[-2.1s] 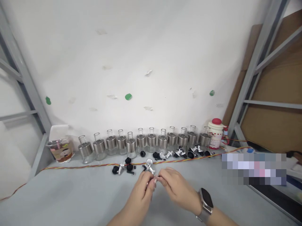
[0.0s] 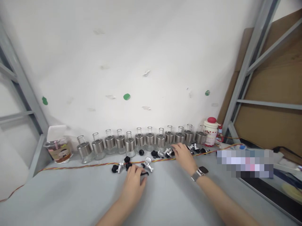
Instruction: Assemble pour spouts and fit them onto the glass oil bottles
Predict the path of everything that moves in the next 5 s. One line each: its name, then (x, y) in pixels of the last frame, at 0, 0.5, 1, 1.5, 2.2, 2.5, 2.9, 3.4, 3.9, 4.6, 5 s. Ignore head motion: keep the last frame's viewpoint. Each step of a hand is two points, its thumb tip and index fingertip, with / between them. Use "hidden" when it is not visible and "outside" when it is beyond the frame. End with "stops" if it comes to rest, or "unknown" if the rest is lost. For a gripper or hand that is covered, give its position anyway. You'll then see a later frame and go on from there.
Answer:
black and silver pour spout: (176, 153) (184, 161) (194, 170) stops
silver spout body: (168, 152) (168, 150) (168, 148) (162, 158) (151, 172) (152, 173) (149, 175) (150, 175) (150, 176) (151, 177) (152, 180)
black spout stopper: (128, 166) (128, 165) (128, 164) (140, 168) (145, 172) (147, 175) (148, 178) hidden hidden hidden hidden
left hand: (144, 176)/(146, 173) (128, 166)/(128, 163) (129, 164)/(131, 162) (146, 167)/(145, 163) (143, 162)/(149, 177) (145, 164)/(151, 183) (147, 165)/(148, 181) (148, 171)/(151, 181) (147, 173)/(149, 180) (148, 174)/(151, 182) (150, 176)/(150, 185)
right hand: (174, 149)/(171, 148) (165, 149)/(166, 146) (166, 144)/(166, 145) (165, 157)/(164, 156) (153, 170)/(152, 171) (154, 168)/(151, 172) (152, 170)/(149, 174) (152, 170)/(150, 171) (152, 172)/(152, 180) (152, 172)/(150, 181) (154, 174)/(154, 184)

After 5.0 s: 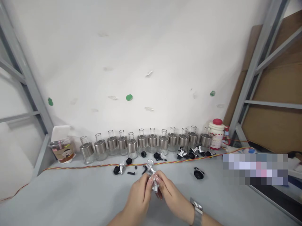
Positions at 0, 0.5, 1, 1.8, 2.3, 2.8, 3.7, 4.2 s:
silver spout body: (155, 184) (154, 182) (155, 182) (156, 183) (152, 174) (162, 164) (155, 171) (155, 171)
left hand: (152, 179)/(153, 189) (150, 177)/(151, 187) (151, 177)/(152, 186) (152, 177)/(155, 190) (148, 169)/(150, 182) (132, 159)/(135, 161) (134, 168)/(139, 169) (136, 163)/(136, 165)
right hand: (157, 178)/(156, 187) (156, 176)/(155, 185) (155, 175)/(155, 185) (157, 175)/(155, 184) (157, 172)/(150, 176) (162, 161)/(159, 165) (156, 168)/(154, 173) (156, 168)/(153, 173)

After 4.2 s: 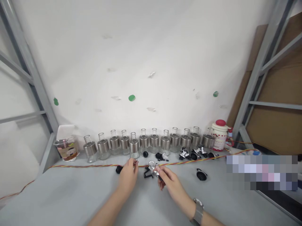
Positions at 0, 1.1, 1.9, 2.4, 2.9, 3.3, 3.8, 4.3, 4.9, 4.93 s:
silver spout body: (157, 171) (157, 174) (155, 178) (157, 176) (157, 179) (156, 172) (160, 165) (159, 166) (156, 187) (156, 188)
black spout stopper: hidden (164, 178) (162, 181) (164, 178) (165, 182) (163, 177) (166, 170) (165, 173) (153, 194) (154, 195)
black spout lever: hidden hidden hidden hidden hidden hidden hidden (151, 175) (154, 184) (154, 184)
left hand: (138, 163)/(138, 165) (149, 171)/(145, 170) (148, 178)/(150, 180) (149, 175)/(151, 179) (151, 178)/(150, 182) (150, 169)/(152, 168) (147, 177)/(149, 177) (151, 171)/(154, 175) (156, 176)/(156, 184) (157, 177)/(156, 186)
right hand: (158, 168)/(155, 173) (157, 178)/(154, 168) (158, 184)/(153, 174) (158, 182)/(153, 171) (157, 186)/(153, 176) (155, 178)/(152, 167) (158, 168)/(158, 164) (158, 174)/(158, 159) (159, 175)/(156, 175) (159, 176)/(156, 177)

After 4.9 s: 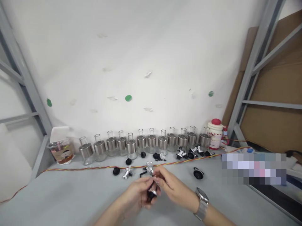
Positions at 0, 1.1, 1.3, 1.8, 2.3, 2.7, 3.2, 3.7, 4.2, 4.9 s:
silver spout body: (153, 189) (157, 197) (157, 202) (155, 200) (155, 206) (158, 212) (154, 182) (149, 180) stops
black spout stopper: (151, 196) (154, 203) (153, 209) (152, 206) (151, 210) (155, 217) (150, 198) (145, 182) (145, 185) (144, 184)
black spout lever: (151, 185) (151, 185) (152, 186) (153, 182) (150, 197) (153, 200) (162, 169) (156, 179) (160, 182) (157, 179)
left hand: (154, 178)/(154, 186) (157, 180)/(153, 197) (154, 175)/(153, 201) (153, 172)/(158, 203) (146, 169)/(153, 200) (150, 175)/(166, 215) (156, 177)/(157, 179) (156, 178)/(154, 179) (160, 184)/(154, 183) (153, 177)/(153, 186)
right hand: (156, 177)/(153, 177) (155, 180)/(155, 181) (154, 180)/(154, 180) (155, 177)/(155, 182) (152, 192)/(153, 189) (153, 192)/(158, 191) (165, 162)/(168, 169) (162, 174)/(164, 179) (164, 173)/(166, 181) (160, 172)/(162, 177)

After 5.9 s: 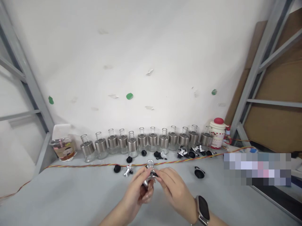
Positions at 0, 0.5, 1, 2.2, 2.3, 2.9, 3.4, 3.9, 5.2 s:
silver spout body: (149, 180) (145, 178) (145, 177) (172, 153) stops
black spout stopper: (145, 185) (140, 182) (141, 180) hidden hidden hidden hidden hidden hidden
black spout stopper: (157, 154) (157, 154) (157, 154) (157, 154) (156, 155) (147, 166) (147, 169) (146, 170) (148, 170)
silver spout body: (164, 154) (164, 154) (164, 154) hidden hidden hidden (160, 157) (166, 155) (155, 168)
left hand: (150, 169)/(150, 179) (146, 166)/(148, 178) (146, 165)/(148, 177) (132, 157)/(132, 154) (131, 156)/(131, 153) (145, 163)/(146, 159) (147, 166)/(147, 164) (147, 165)/(148, 164) (151, 170)/(153, 163)
right hand: (160, 180)/(152, 173) (156, 185)/(148, 169) (158, 182)/(152, 162) (163, 154)/(159, 151) (158, 153)/(156, 152) (151, 161)/(150, 161) (163, 161)/(159, 154) (166, 156)/(164, 152) (157, 163)/(154, 164)

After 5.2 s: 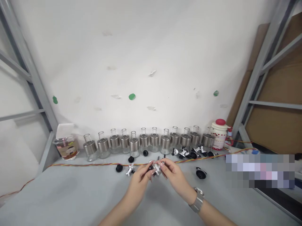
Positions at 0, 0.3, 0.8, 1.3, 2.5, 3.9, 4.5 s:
black spout stopper: (151, 169) (149, 178) (147, 178) (148, 183) (148, 178) (140, 169) (145, 174)
silver spout body: (157, 168) (153, 175) (152, 178) (152, 183) (151, 178) (146, 167) (150, 170)
left hand: (153, 170)/(154, 163) (148, 164)/(152, 180) (146, 167)/(148, 181) (148, 171)/(150, 185) unknown
right hand: (160, 163)/(156, 164) (156, 171)/(151, 171) (156, 178)/(156, 185) (161, 186)/(156, 193) (153, 175)/(155, 185) (160, 159)/(160, 159) (159, 161)/(160, 162)

